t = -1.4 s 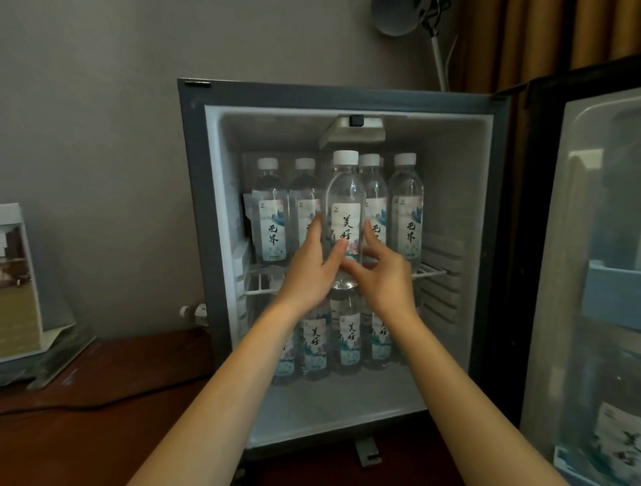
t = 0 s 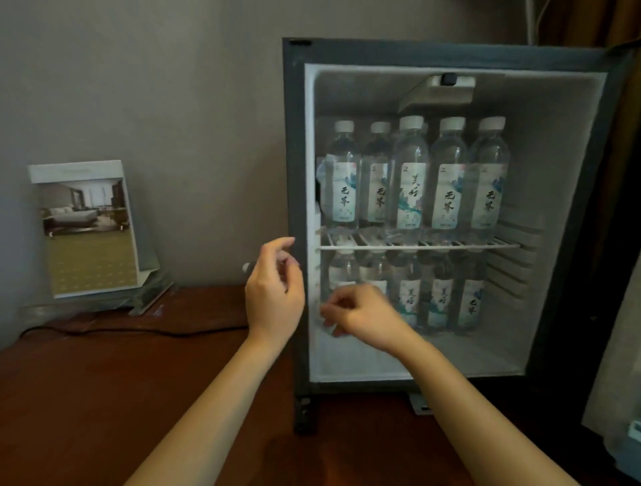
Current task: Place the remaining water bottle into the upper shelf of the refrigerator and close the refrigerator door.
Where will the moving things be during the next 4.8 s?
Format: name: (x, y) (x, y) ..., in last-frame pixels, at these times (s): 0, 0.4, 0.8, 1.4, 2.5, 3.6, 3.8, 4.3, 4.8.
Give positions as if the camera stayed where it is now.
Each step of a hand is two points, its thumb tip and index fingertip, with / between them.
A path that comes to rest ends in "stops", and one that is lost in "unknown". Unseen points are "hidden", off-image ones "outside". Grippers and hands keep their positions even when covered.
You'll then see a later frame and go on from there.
clear water bottle with white cap: (249, 269) (249, 269) (260, 271) (249, 274) (200, 332) (388, 195) (392, 189) (373, 177) (372, 181)
left hand: (288, 254)/(289, 238) (204, 316)/(198, 302) (204, 319)/(202, 304) (201, 313)/(198, 300) (197, 313)/(199, 317) (402, 217)/(377, 168) (402, 204)/(377, 161) (380, 203)/(352, 173) (377, 213)/(354, 195)
right hand: (319, 304)/(320, 316) (229, 341)/(237, 337) (268, 277)/(284, 258) (258, 284)/(269, 272) (200, 360)/(223, 330) (367, 234)/(389, 185) (374, 222)/(403, 172) (377, 231)/(385, 204) (383, 240)/(380, 212)

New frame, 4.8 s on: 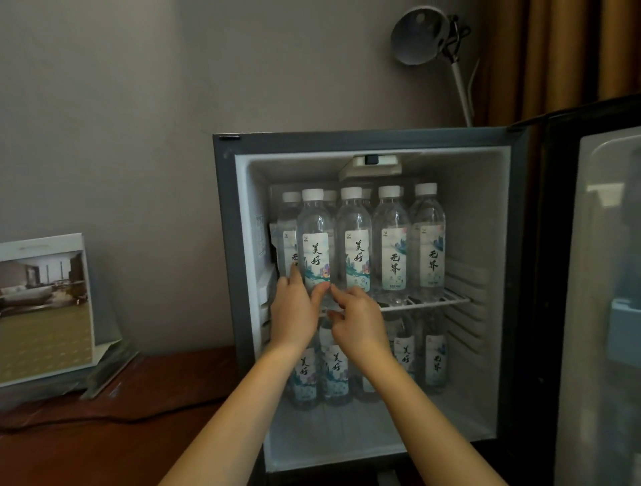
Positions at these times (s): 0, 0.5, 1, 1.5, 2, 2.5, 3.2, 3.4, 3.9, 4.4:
dark gray mini refrigerator door: (597, 306) (597, 306) (597, 306) (597, 306) outside outside (632, 392) (474, 361) (389, 324) (393, 299)
left hand: (325, 279)/(304, 261) (357, 303)/(321, 257) (602, 332)/(562, 268) outside outside unknown
right hand: (332, 306)/(330, 277) (381, 331)/(371, 321) outside unknown

